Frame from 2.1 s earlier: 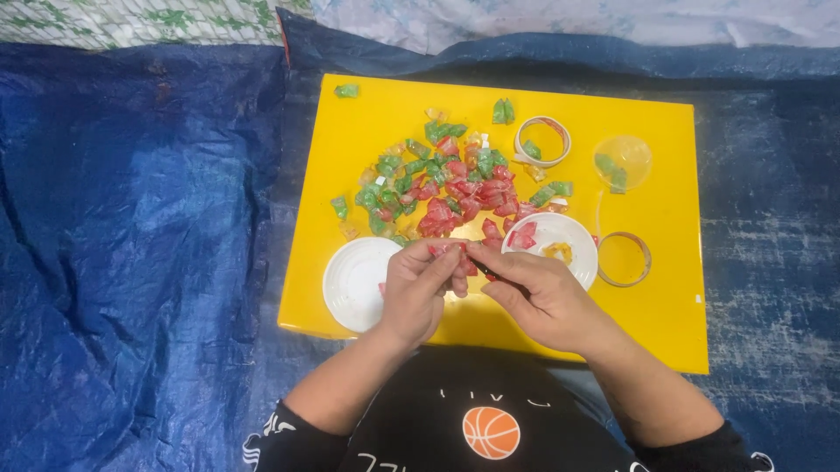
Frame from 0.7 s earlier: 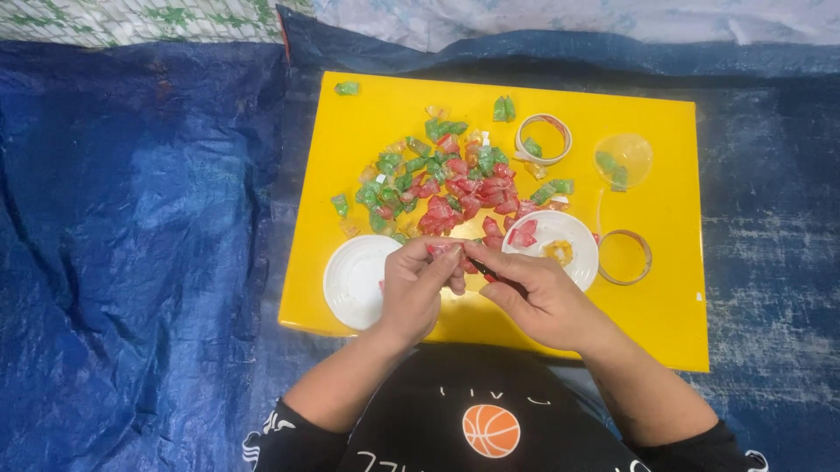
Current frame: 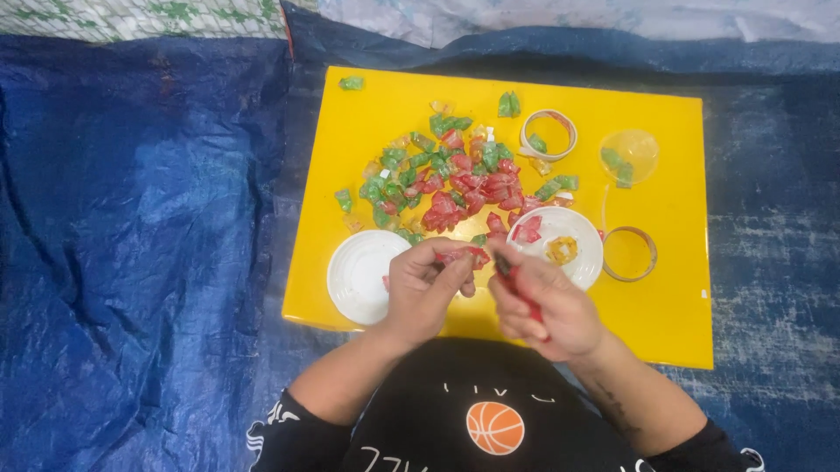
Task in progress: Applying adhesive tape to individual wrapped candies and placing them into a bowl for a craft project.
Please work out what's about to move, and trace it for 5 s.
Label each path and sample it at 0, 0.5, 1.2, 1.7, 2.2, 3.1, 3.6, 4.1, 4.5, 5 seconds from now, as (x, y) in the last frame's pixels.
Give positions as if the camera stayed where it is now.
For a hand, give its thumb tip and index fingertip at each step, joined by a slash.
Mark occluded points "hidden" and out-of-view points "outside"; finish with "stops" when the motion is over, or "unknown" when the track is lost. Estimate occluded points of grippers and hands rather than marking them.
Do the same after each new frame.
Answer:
red-handled thread snips: (517, 285) (511, 237) (517, 245) (529, 245) (532, 238) (531, 242) (536, 238) (540, 229) (523, 229) (512, 242)
red wrapped candy: (461, 257) (469, 263) (473, 251) (474, 247) (470, 246) (472, 245) (478, 245) (487, 233) (475, 238) (458, 237)
left hand: (468, 261)/(474, 250) (479, 275)/(470, 258) (470, 239)/(470, 231) (477, 238)/(477, 231) (465, 226)/(465, 223) (465, 228)/(469, 233) (469, 231)/(474, 232) (483, 260)/(482, 261) (481, 263)/(478, 266) (461, 254)/(463, 257)
right hand: (535, 262)/(511, 223) (487, 258)/(499, 187) (484, 271)/(498, 198) (487, 264)/(509, 190) (487, 261)/(511, 186) (492, 266)/(505, 195) (493, 257)/(510, 190) (500, 250)/(511, 191) (491, 239)/(486, 223) (517, 259)/(496, 211)

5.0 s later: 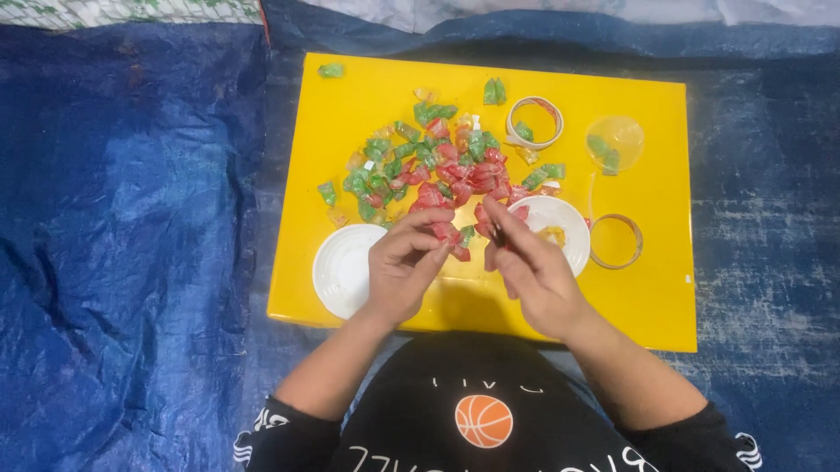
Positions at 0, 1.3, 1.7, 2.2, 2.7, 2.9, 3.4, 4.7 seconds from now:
red-handled thread snips: (500, 237) hidden (483, 271) (500, 294) (526, 278) (481, 272) (503, 250) (475, 281)
red wrapped candy: (445, 233) (451, 247) (450, 235) (449, 249) (444, 254) (450, 257) (466, 258) hidden
left hand: (449, 251)/(451, 253) (456, 268)/(452, 266) (459, 258)/(465, 263) (454, 264)/(460, 271) (445, 271)/(449, 283) (446, 272)/(448, 282) (456, 263)/(469, 270) (453, 244)/(460, 251)
right hand: (505, 255)/(483, 206) (494, 271)/(465, 236) (497, 281)/(470, 246) (500, 275)/(466, 245) (531, 259)/(515, 209) (493, 294)/(474, 240) (487, 268)/(481, 211) (488, 296)/(452, 258)

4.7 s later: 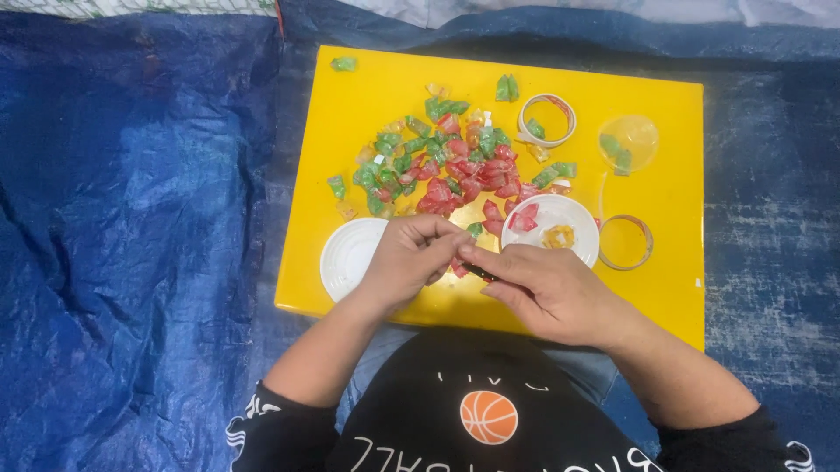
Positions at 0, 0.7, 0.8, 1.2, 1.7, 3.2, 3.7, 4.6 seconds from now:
red-handled thread snips: (484, 274) (491, 272) (492, 272) (502, 286) (497, 272) (484, 263) (492, 262) (502, 267)
red wrapped candy: hidden (458, 254) (455, 251) (454, 259) (449, 245) (447, 250) (446, 239) (452, 238)
left hand: (462, 236)/(469, 244) (462, 252)/(471, 242) (476, 269)/(474, 242) (465, 271)/(471, 245) (460, 261)/(462, 222) (465, 262)/(463, 229) (457, 248)/(468, 220) (451, 235)/(471, 220)
right hand: (497, 290)/(461, 250) (511, 283)/(477, 250) (509, 284)/(478, 249) (514, 283)/(476, 256) (515, 292)/(486, 243) (503, 276)/(469, 241) (509, 278)/(475, 239) (511, 282)/(480, 237)

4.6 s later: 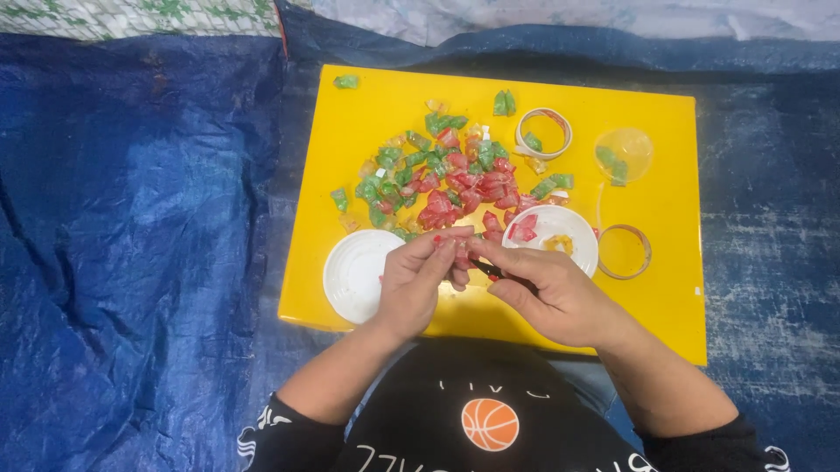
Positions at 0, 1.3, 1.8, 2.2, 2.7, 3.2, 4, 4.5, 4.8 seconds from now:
red-handled thread snips: (499, 274) (503, 294) (521, 279) (500, 266) (499, 268) (494, 274) (490, 266) (533, 279) (553, 278)
red wrapped candy: (450, 246) (458, 261) (457, 249) (458, 242) (455, 245) (459, 257) (453, 253) (375, 266) (361, 262)
left hand: (450, 244)/(469, 229) (460, 268)/(466, 244) (453, 268)/(454, 242) (456, 256)/(452, 232) (463, 258)/(466, 229) (463, 267)/(466, 242) (457, 262)/(454, 241) (364, 267)/(367, 261) (345, 256)/(350, 248)
right hand: (508, 289)/(477, 245) (507, 281)/(481, 246) (529, 270)/(505, 221) (507, 278)/(483, 230) (497, 275)/(473, 231) (508, 281)/(475, 247) (495, 279)/(479, 230) (503, 277)/(502, 270) (520, 277)/(524, 274)

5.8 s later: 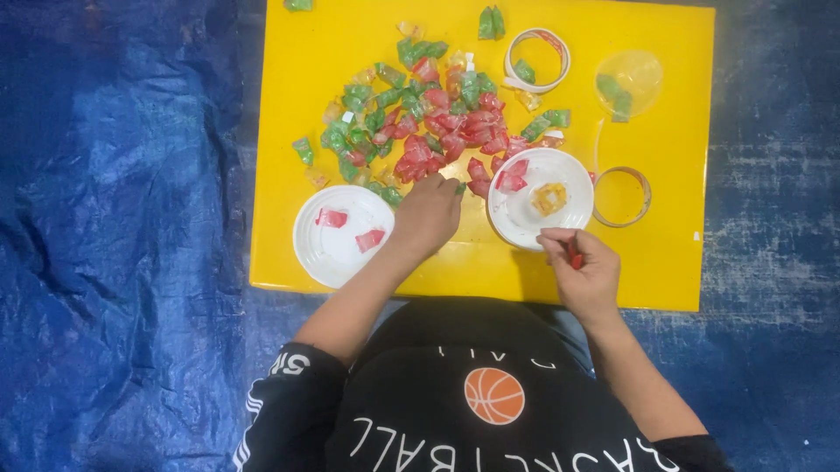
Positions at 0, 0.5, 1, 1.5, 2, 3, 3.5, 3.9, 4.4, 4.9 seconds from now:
red-handled thread snips: (575, 257) (478, 212) (498, 198) (465, 199) (484, 214) (474, 232) (456, 235) (453, 235) (472, 233) (470, 236)
green wrapped candy: (459, 187) (418, 189) (398, 195) (408, 212) (409, 208) (425, 209) (427, 220) (427, 223) stops
left hand: (458, 195)/(454, 187) (429, 203)/(425, 173) (401, 205)/(400, 177) (421, 222)/(414, 196) (414, 216)/(409, 195) (425, 224)/(426, 200) (431, 233)/(431, 211) (431, 233)/(432, 215) stops
right hand: (544, 242)/(545, 236) (436, 221)/(450, 189) (467, 191)/(459, 186) (443, 207)/(451, 201) (449, 214)/(466, 218) (473, 243)/(454, 194) (472, 250)/(434, 213) (471, 249)/(430, 212) (487, 243)/(441, 208) (486, 251)/(443, 210)

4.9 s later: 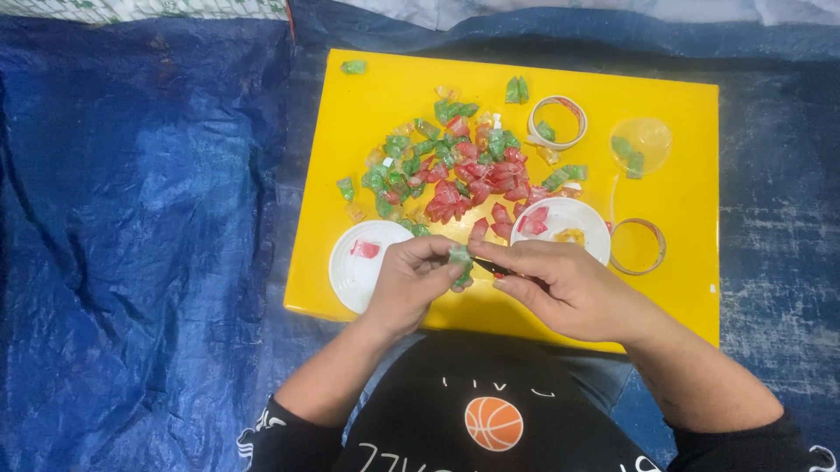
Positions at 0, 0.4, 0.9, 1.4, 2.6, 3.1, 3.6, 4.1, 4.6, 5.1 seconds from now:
red-handled thread snips: (497, 270) (495, 252) (490, 267) (504, 276) (531, 276) (515, 245) (521, 248) (478, 268) (488, 264) (500, 265)
green wrapped candy: (461, 262) (458, 263) (457, 265) (453, 262) (456, 264) (457, 255) (454, 258) (447, 253) (459, 258) (453, 229)
left hand: (463, 271)/(467, 256) (462, 267)/(465, 255) (459, 273)/(463, 262) (455, 273)/(461, 263) (459, 280)/(464, 262) (449, 257)/(451, 254) (461, 268)/(461, 245) (459, 263)/(458, 237) (458, 264)/(463, 247) (450, 243)/(448, 224)
right hand: (511, 284)/(475, 246) (500, 278)/(465, 248) (509, 276)/(470, 256) (512, 290)/(471, 256) (521, 259)/(485, 226) (486, 256)/(488, 231) (484, 257)/(482, 221) (489, 282)/(464, 242) (495, 267)/(466, 238) (491, 279)/(484, 227)

